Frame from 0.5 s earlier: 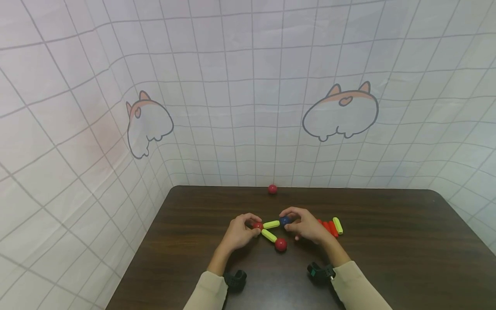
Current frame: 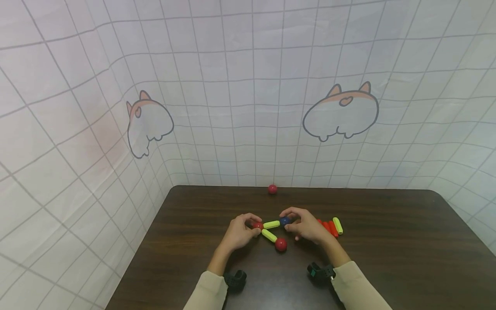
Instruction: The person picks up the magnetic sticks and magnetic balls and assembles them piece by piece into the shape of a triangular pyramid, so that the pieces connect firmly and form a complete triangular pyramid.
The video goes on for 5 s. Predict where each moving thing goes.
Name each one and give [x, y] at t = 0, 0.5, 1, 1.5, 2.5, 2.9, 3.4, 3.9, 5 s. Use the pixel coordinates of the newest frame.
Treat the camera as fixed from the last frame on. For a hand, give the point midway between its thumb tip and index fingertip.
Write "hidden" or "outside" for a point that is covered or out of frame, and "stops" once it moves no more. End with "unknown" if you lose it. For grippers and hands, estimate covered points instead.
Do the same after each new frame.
yellow magnetic stick: [338, 225] [338, 225] [338, 225] [338, 225] [338, 225] [341, 225] [343, 225] [342, 219] [311, 221]
right hand: [281, 219] [281, 219] [281, 217] [284, 214] [332, 215] [335, 217] [335, 219] [335, 213] [306, 215]

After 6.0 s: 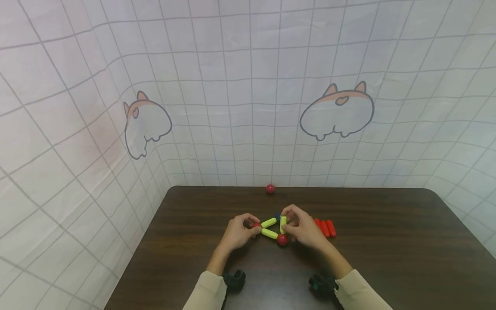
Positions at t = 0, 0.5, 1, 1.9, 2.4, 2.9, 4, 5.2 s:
blue magnetic ball: [279, 218] [279, 218] [279, 217] [280, 215] [274, 212] stops
right hand: [280, 219] [279, 220] [280, 221] [281, 224] [281, 224] [281, 224] [325, 209] [326, 219]

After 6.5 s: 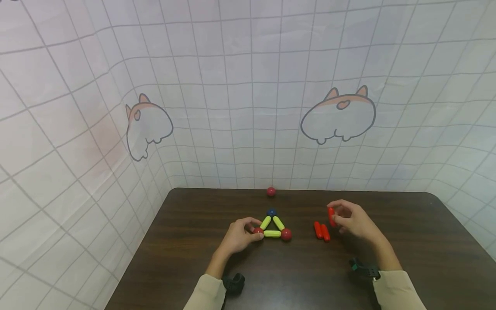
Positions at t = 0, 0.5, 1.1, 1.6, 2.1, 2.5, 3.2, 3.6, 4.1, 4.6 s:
red magnetic ball: [286, 234] [286, 234] [286, 234] [286, 234] [286, 234] [285, 234] [284, 238] [282, 239] [279, 245] [271, 248]
blue magnetic ball: [271, 213] [271, 213] [271, 213] [271, 213] [271, 213] [272, 213] [274, 215] [275, 216] [278, 219] [280, 223]
yellow magnetic stick: [272, 233] [272, 233] [272, 233] [272, 233] [272, 233] [272, 234] [271, 235] [270, 236] [267, 236] [262, 236]
yellow magnetic stick: [278, 223] [278, 223] [278, 223] [278, 223] [278, 223] [278, 222] [279, 225] [279, 226] [277, 228] [276, 234]
red magnetic stick: [332, 216] [324, 212] [306, 218] [291, 225] [289, 224] [287, 224] [286, 229] [284, 232] [279, 237] [271, 241]
right hand: [326, 211] [319, 208] [303, 213] [287, 221] [284, 220] [283, 221] [281, 226] [282, 229] [306, 216] [320, 222]

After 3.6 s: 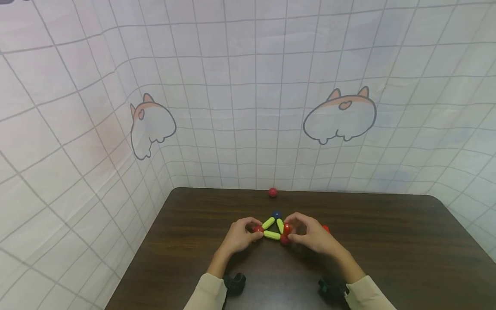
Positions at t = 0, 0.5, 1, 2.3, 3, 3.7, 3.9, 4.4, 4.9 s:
red magnetic ball: [259, 231] [257, 229] [255, 226] [262, 215] [262, 211] [270, 211] [271, 212] stops
red magnetic ball: [284, 239] [281, 245] [273, 248] [269, 240] [264, 236] stops
blue magnetic ball: [277, 215] [279, 219] [282, 222] [287, 222] [286, 221] [288, 230] [289, 231] [288, 233] [288, 236]
yellow magnetic stick: [268, 223] [268, 224] [269, 225] [274, 218] [273, 216] [278, 221] stops
yellow magnetic stick: [272, 235] [268, 236] [264, 236] [263, 225] [265, 223] stops
yellow magnetic stick: [281, 226] [279, 227] [278, 233] [278, 229] [274, 228] [275, 232] stops
red magnetic stick: [287, 230] [282, 236] [273, 239] [268, 230] [263, 227] stops
red magnetic stick: [326, 228] [326, 228] [326, 228] [334, 225] [335, 219] [317, 213] [310, 215] [297, 221] [293, 225]
right hand: [284, 227] [308, 214] [322, 221] [326, 222] [327, 216] [310, 210] [302, 212] [290, 219] [286, 223]

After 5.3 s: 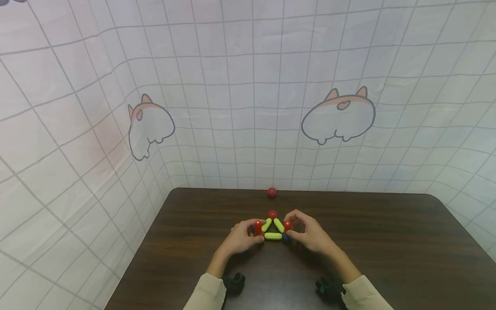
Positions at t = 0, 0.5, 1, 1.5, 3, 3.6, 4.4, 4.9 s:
red magnetic ball: [273, 215] [274, 215] [279, 216] [280, 219] [284, 223] [287, 230] stops
red magnetic ball: [260, 235] [260, 235] [259, 232] [257, 229] [258, 227] [261, 228] [263, 223] [265, 217]
blue magnetic ball: [286, 238] [286, 239] [284, 243] [280, 246] [277, 251] [273, 255] [267, 251] [264, 245]
yellow magnetic stick: [279, 226] [279, 226] [280, 228] [280, 227] [282, 234] [281, 241] [278, 240] [276, 237]
yellow magnetic stick: [273, 236] [273, 237] [271, 236] [269, 236] [267, 239] [266, 241] [264, 234] [265, 226]
red magnetic stick: [258, 227] [258, 227] [258, 224] [256, 222] [257, 220] [260, 221] [261, 215] [265, 210]
red magnetic stick: [288, 227] [288, 228] [285, 233] [280, 237] [277, 240] [273, 245] [267, 240] [263, 234]
red magnetic stick: [319, 230] [319, 230] [319, 230] [319, 230] [298, 220] [290, 223] stops
right hand: [283, 225] [284, 228] [285, 232] [311, 217] [292, 218] [286, 220] stops

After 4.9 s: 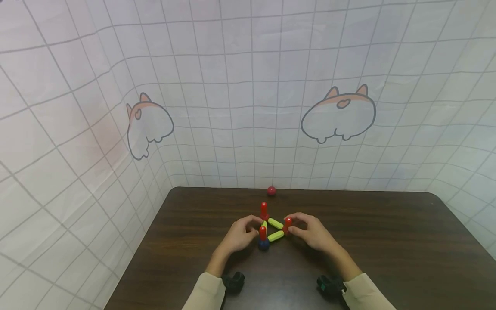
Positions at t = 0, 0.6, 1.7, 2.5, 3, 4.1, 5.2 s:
red magnetic ball: [287, 231] [287, 232] [288, 235] [288, 237] [288, 238] [274, 253] [271, 254]
red magnetic ball: [264, 216] [267, 215] [273, 213] [275, 213] [276, 214] [286, 228] [284, 230]
blue magnetic ball: [263, 245] [263, 241] [263, 237] [263, 237] [263, 237] [261, 228] [260, 226]
yellow magnetic stick: [276, 236] [275, 234] [276, 235] [275, 235] [275, 236] [266, 240] [266, 240]
yellow magnetic stick: [275, 224] [277, 222] [278, 222] [279, 222] [278, 221] [282, 240] [280, 241]
yellow magnetic stick: [264, 225] [265, 225] [270, 223] [272, 223] [272, 222] [275, 228] [274, 229]
red magnetic stick: [264, 209] [267, 207] [273, 207] [275, 206] [276, 207] [286, 222] [282, 226]
red magnetic stick: [263, 233] [261, 230] [267, 225] stops
red magnetic stick: [288, 224] [288, 224] [285, 224] [283, 224] [283, 225] [275, 239] [273, 240]

